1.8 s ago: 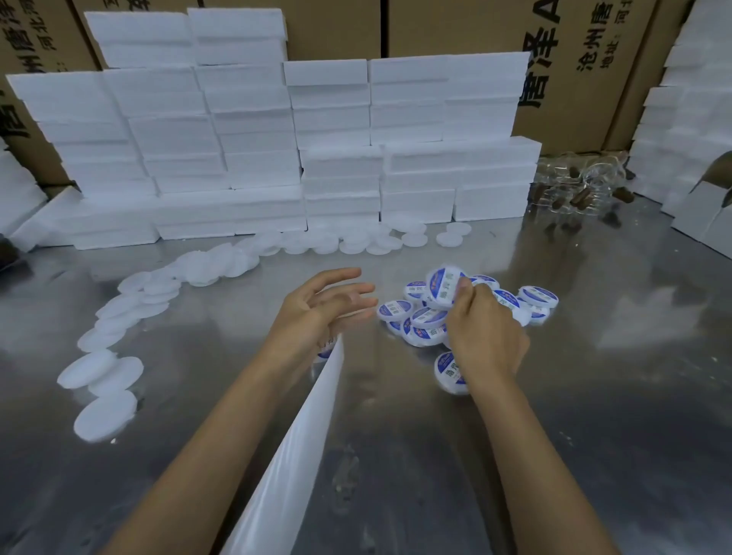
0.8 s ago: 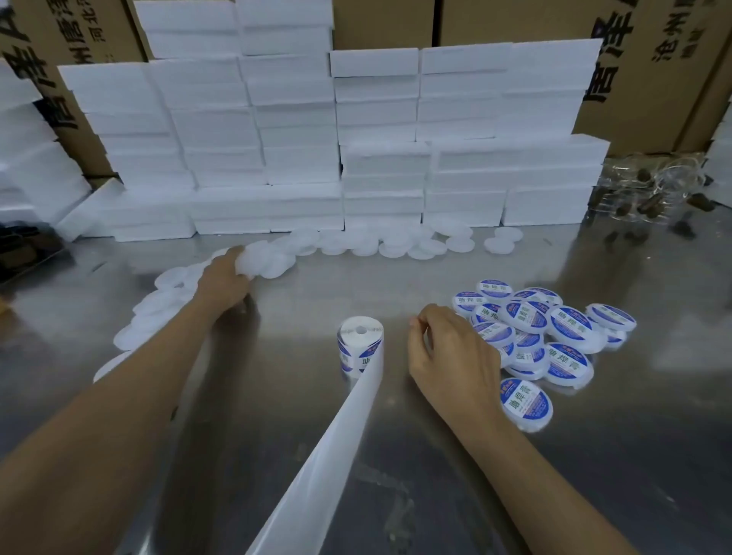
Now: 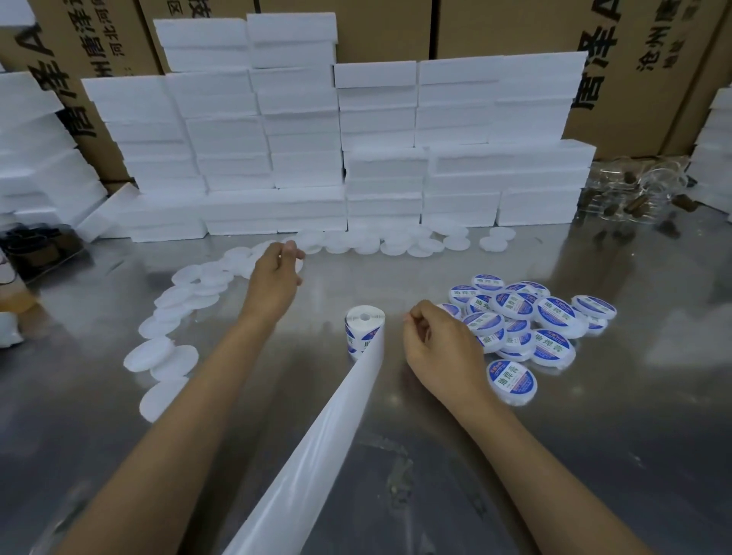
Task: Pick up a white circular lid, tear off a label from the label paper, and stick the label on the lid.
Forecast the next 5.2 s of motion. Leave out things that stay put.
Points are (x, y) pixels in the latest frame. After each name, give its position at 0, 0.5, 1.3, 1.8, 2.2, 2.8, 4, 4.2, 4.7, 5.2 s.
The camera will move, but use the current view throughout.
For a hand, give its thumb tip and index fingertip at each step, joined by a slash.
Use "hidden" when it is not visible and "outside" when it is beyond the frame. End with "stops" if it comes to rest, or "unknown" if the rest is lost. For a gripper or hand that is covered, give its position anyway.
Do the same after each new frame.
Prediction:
white round lid: hidden (428, 299) (365, 244) (338, 298) (345, 303) (344, 304) (394, 294) (401, 298) stops
round blue and white label: hidden hidden hidden hidden (379, 343) (382, 343) (408, 302) (404, 302) stops
left hand: (289, 244)/(303, 259) (360, 274)/(364, 270) (362, 248)/(375, 244) (360, 316)/(352, 283) (387, 324)/(363, 286) (383, 319)/(362, 287) (350, 256)/(407, 275) (361, 257)/(415, 276) (372, 261)/(417, 275) (376, 272)/(410, 278)
right hand: (409, 318)/(413, 331) (417, 318)/(414, 330) (407, 326)/(391, 304) (367, 348)/(379, 322) (378, 352)/(387, 327) (384, 344)/(397, 345) (403, 296)/(417, 309) (400, 298)/(412, 308) (398, 298)/(411, 311) (396, 303)/(444, 308)

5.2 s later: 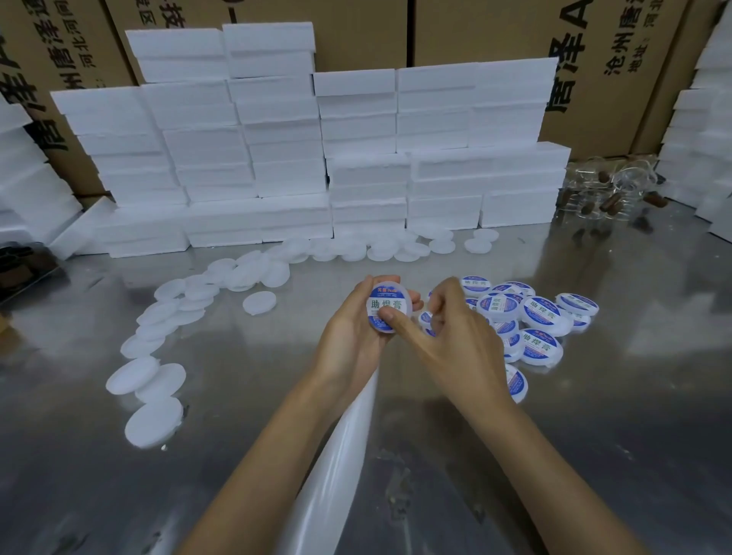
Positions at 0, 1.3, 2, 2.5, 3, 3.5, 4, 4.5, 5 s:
white round lid: (260, 302) (260, 302) (260, 302) (260, 302) (262, 300) (311, 277) (361, 282) (327, 297) (328, 306)
left hand: (365, 280)/(398, 285) (385, 305)/(393, 292) (381, 299)/(387, 291) (320, 303)/(336, 285) (272, 299)/(242, 280) (330, 295)/(312, 250) (364, 279)/(377, 261) (357, 321)/(343, 278) (370, 316)/(343, 289)
right hand: (387, 311)/(433, 313) (404, 299)/(432, 343) (402, 305)/(431, 339) (511, 295)/(522, 338) (396, 326)/(411, 348) (399, 304)/(407, 328) (407, 304)/(396, 312) (382, 342)/(370, 310) (366, 351)/(376, 336)

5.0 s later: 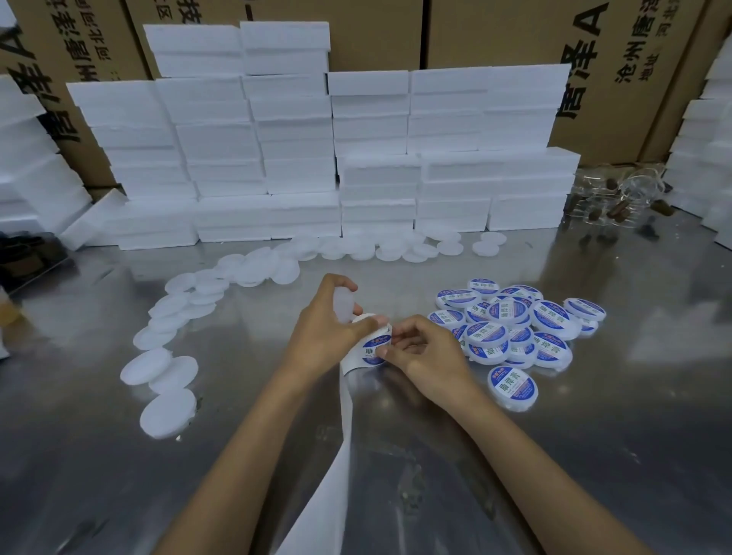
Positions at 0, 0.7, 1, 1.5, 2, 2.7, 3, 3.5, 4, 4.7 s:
white round lid: (343, 303) (348, 306) (360, 289) (399, 304) (395, 307) (402, 306) (415, 311) (401, 312) (458, 300) hidden
round blue and white label: (376, 348) (402, 367) (409, 312) (405, 311) (395, 309) (401, 306) (413, 311) (400, 313) (457, 300) hidden
left hand: (383, 315)/(357, 287) (385, 325)/(362, 294) (328, 246)/(371, 262) (368, 265)/(415, 281) (369, 265)/(408, 286) (389, 275)/(417, 283) (393, 274)/(429, 287) (408, 300)/(412, 292) (347, 278)/(362, 262) (284, 290)/(272, 280)
right hand: (377, 349)/(387, 335) (395, 371)/(412, 367) (409, 310)/(420, 316) (397, 303)/(417, 314) (393, 308)/(424, 312) (413, 298)/(429, 335) (413, 296)/(418, 332) (417, 295)/(420, 334) (470, 289)/(485, 326) (396, 326)/(415, 352)

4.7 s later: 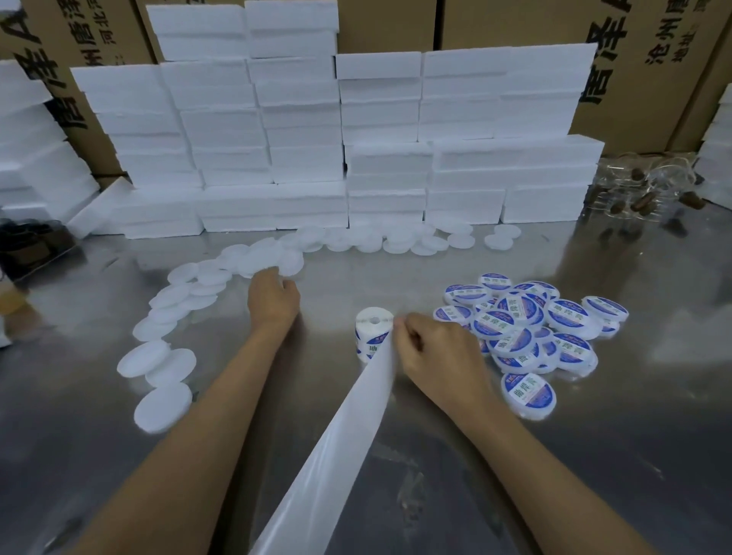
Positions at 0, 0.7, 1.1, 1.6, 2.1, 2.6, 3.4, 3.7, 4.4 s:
white round lid: hidden (281, 263) (305, 284) (341, 299) (347, 304) (346, 304) (347, 303) (347, 302) (352, 294)
label roll with trailing backing paper: (374, 331) (374, 331) (374, 331) (376, 331) (381, 336) (385, 342) (383, 340) (384, 340) (389, 362)
round blue and white label: hidden hidden hidden hidden (389, 338) (391, 347) (396, 345) (405, 344) (418, 303)
left hand: (287, 282)/(275, 272) (297, 256)/(281, 254) (294, 265)/(326, 273) (385, 312)/(358, 292) (396, 317)/(362, 291) (394, 318)/(361, 291) (394, 326)/(367, 293) (393, 321)/(364, 291) (339, 267)/(367, 277)
right hand: (400, 323)/(420, 351) (410, 321)/(436, 347) (415, 317)/(422, 337) (392, 340)/(392, 302) (376, 352)/(395, 331) (376, 349)/(402, 328) (395, 347)/(403, 337) (402, 340)/(417, 339) (420, 304)/(422, 313)

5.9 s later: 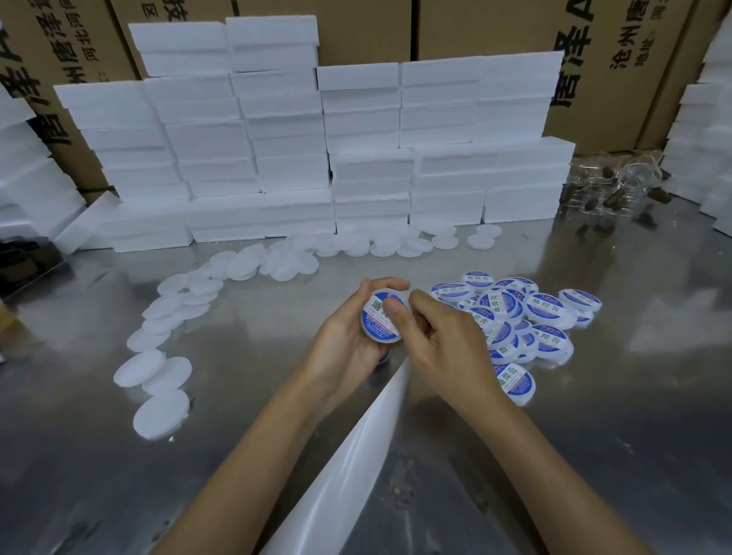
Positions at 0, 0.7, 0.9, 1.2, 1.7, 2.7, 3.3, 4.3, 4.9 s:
white round lid: (385, 316) (398, 309) (402, 314) (397, 325) (414, 299) hidden hidden hidden hidden
white round lid: hidden hidden hidden hidden hidden (302, 262) (304, 277) (345, 318) (345, 319)
label roll with trailing backing paper: (381, 357) (381, 357) (381, 357) (381, 357) (381, 357) (381, 357) (381, 357) (368, 340) (363, 343)
round blue and white label: (385, 316) (398, 309) (402, 314) (397, 326) (414, 299) hidden hidden hidden hidden
left hand: (373, 282)/(411, 290) (393, 304)/(388, 289) (395, 305)/(386, 298) (391, 301)/(379, 306) (364, 284)/(377, 276) (314, 262)/(286, 259) (305, 278)/(301, 267) (378, 337)/(365, 298) (381, 326)/(366, 299)
right hand: (390, 302)/(406, 334) (387, 316)/(430, 322) (390, 326)/(437, 325) (405, 302)/(437, 333) (430, 287)/(447, 324) (419, 311)/(429, 335) (406, 323)/(394, 303) (374, 356)/(386, 330) (383, 348)/(386, 336)

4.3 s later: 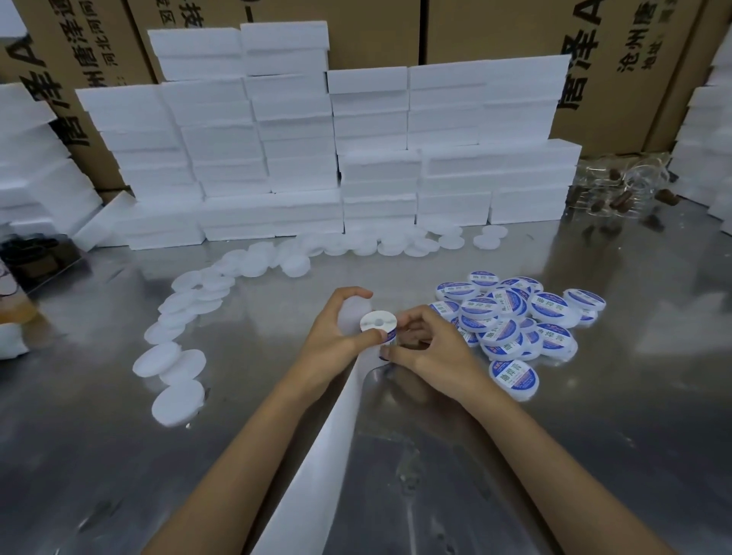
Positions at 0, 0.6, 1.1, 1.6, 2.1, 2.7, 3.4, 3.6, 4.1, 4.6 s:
white round lid: (353, 314) (354, 314) (353, 313) (350, 305) (387, 300) (386, 311) (386, 306) (387, 306) (384, 305) (395, 300)
label roll with trailing backing paper: (379, 328) (374, 332) (372, 330) (374, 346) stops
round blue and white label: (390, 338) (389, 344) (392, 343) (417, 331) (388, 306) (387, 312) (387, 309) (389, 309) (384, 305) (395, 300)
left hand: (385, 332)/(373, 294) (389, 322)/(374, 295) (384, 320)/(370, 293) (375, 297)/(366, 284) (343, 268)/(398, 273) (377, 295)/(400, 290) (368, 289)/(401, 284) (372, 289)/(404, 282) (369, 289)/(395, 280) (385, 295)/(402, 280)
right hand: (381, 350)/(393, 326) (390, 343)/(393, 332) (392, 340)/(403, 343) (418, 334)/(428, 336) (386, 303)/(389, 308) (383, 309)/(391, 317) (386, 305)/(392, 313) (387, 305)/(394, 314) (382, 308)/(425, 303) (416, 289)/(422, 320)

